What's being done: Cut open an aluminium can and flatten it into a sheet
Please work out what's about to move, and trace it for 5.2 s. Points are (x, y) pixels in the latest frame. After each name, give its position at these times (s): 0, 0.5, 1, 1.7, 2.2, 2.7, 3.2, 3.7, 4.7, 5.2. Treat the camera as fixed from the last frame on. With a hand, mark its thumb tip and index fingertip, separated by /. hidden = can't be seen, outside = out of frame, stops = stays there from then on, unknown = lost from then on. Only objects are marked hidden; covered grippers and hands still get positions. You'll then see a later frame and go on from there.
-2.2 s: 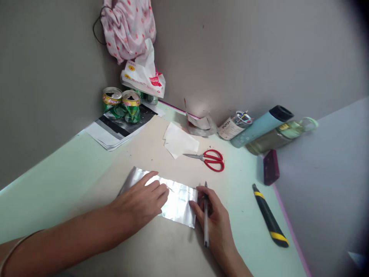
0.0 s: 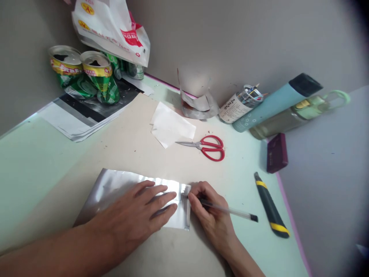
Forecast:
flattened aluminium sheet: (140, 199) (139, 198) (142, 198) (140, 199) (140, 198) (140, 198) (140, 197) (144, 197) stops
clear ballpoint pen: (221, 209) (221, 208) (227, 194) (218, 203) (220, 202) (221, 202) (220, 201) (227, 188) (207, 196) (206, 195)
left hand: (163, 221)/(175, 208) (163, 221)/(175, 209) (163, 218)/(173, 210) (168, 218)/(177, 203) (168, 219)/(177, 203) (168, 219)/(177, 203) (168, 219)/(177, 203) (167, 221)/(175, 204) (158, 213)/(166, 195) (157, 213)/(168, 194)
right hand: (190, 193)/(194, 204) (190, 195)/(196, 207) (207, 184)/(214, 193) (189, 183)/(197, 197) (191, 184)/(198, 197) (191, 183)/(199, 196) (191, 185)/(200, 196) (202, 171)/(211, 186) (179, 178)/(188, 191) (178, 179)/(188, 191)

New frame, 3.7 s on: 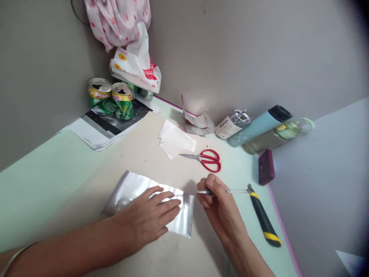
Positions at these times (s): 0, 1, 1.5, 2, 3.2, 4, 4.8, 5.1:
clear ballpoint pen: (224, 192) (207, 201) (207, 200) (207, 200) (209, 203) stops
left hand: (172, 225)/(179, 209) (164, 218)/(171, 201) (163, 218)/(173, 200) (163, 218)/(173, 198) (163, 216)/(174, 198) (162, 223)/(174, 199) (167, 225)/(176, 198) (167, 224)/(177, 197)
right hand: (204, 179)/(211, 192) (183, 186)/(192, 197) (183, 186)/(191, 197) (184, 187)/(191, 196) stops

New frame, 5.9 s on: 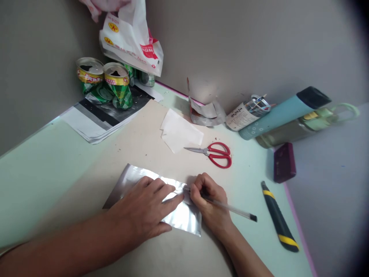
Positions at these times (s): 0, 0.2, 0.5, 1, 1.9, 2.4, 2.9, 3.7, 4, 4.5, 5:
clear ballpoint pen: (221, 205) (222, 204) (219, 202) (222, 203) (222, 202) (229, 185) (219, 183) (214, 188) (215, 189) (215, 189) (231, 191)
left hand: (169, 224)/(181, 196) (168, 227)/(181, 195) (169, 227)/(181, 196) (170, 226)/(180, 196) (171, 225)/(182, 196) (171, 229)/(182, 198) (171, 235)/(183, 201) (171, 232)/(184, 199) (171, 231)/(185, 199) (172, 232)/(184, 200) (170, 234)/(184, 201)
right hand: (192, 186)/(201, 196) (193, 184)/(202, 195) (191, 183)/(199, 194) (193, 189)/(201, 196) (193, 189)/(202, 196) (209, 173)/(214, 181) (200, 181)/(196, 184) (192, 183)/(190, 191) (191, 184)/(190, 191) (193, 186)/(194, 195) (209, 175)/(202, 172)

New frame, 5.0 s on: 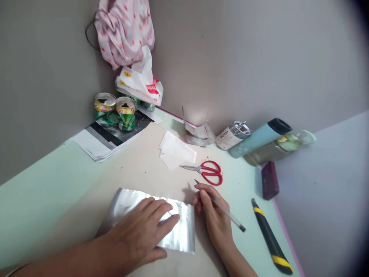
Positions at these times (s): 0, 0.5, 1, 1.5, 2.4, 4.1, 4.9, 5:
flattened aluminium sheet: (150, 219) (148, 222) (149, 222) (149, 222) (148, 222) hidden (171, 211) (171, 211)
clear ballpoint pen: (220, 206) (194, 154) (205, 121) (189, 142) (172, 132) (221, 220) (217, 216) (217, 216)
white tissue: (176, 150) (175, 151) (177, 136) (165, 158) (156, 143) stops
left hand: (165, 255)/(179, 218) (165, 247)/(179, 228) (164, 242)/(177, 227) (162, 240)/(177, 227) (161, 236)/(174, 231) unknown
right hand: (201, 191)/(195, 189) (190, 151)/(189, 146) (187, 117)/(191, 114) (170, 138)/(169, 137) (164, 132)/(168, 127) (199, 204)/(198, 209) (196, 201)/(197, 210) (195, 200)/(196, 209)

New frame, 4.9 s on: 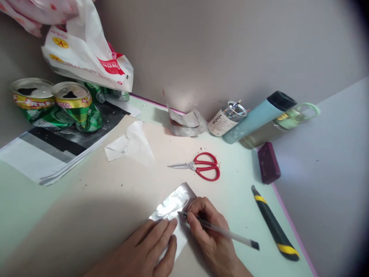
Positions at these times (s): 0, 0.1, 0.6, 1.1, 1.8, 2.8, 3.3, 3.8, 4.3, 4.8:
clear ballpoint pen: (218, 229) (217, 229) (219, 230) (219, 231) (220, 229) (227, 237) (221, 228) stops

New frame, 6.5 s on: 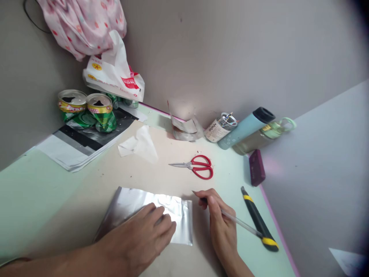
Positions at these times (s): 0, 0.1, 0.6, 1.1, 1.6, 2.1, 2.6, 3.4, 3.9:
flattened aluminium sheet: (148, 217) (148, 217) (146, 223) stops
clear ballpoint pen: (227, 215) (223, 212) (223, 221) (217, 225) (217, 223) (216, 223) (216, 224) (216, 221) (215, 213)
left hand: (163, 243)/(171, 228) (164, 243)/(173, 226) (167, 258)/(179, 220) (168, 251)/(178, 219) (168, 253)/(178, 218) (169, 254)/(177, 219) (168, 257)/(176, 220) (168, 253)/(176, 222) (167, 250)/(175, 213)
right hand: (206, 195)/(195, 199) (199, 196)/(193, 201) (197, 205)/(202, 218) (193, 206)/(197, 219) (193, 206)/(197, 221) (192, 205)/(196, 218) (191, 206)/(195, 220) (192, 204)/(197, 219) (190, 196)/(195, 209)

